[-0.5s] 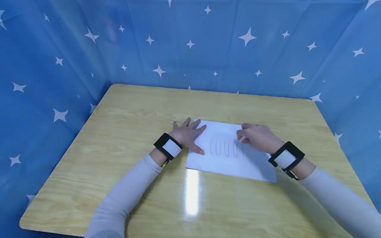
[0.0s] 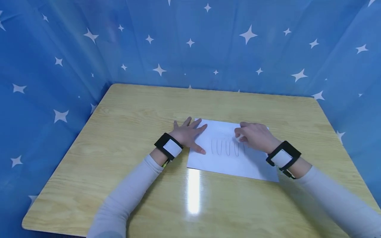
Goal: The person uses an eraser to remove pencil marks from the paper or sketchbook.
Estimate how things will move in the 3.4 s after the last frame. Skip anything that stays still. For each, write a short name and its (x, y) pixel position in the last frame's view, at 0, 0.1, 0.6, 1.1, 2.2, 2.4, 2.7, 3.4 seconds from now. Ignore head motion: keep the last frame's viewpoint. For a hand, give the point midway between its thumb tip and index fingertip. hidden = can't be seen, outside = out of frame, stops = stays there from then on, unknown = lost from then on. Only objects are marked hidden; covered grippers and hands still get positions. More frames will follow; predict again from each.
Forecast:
small white eraser: (239, 138) (243, 137) (232, 137) (212, 137) (237, 136) (239, 137) (242, 139) (243, 138)
right hand: (235, 140) (238, 140) (229, 139) (215, 137) (232, 138) unknown

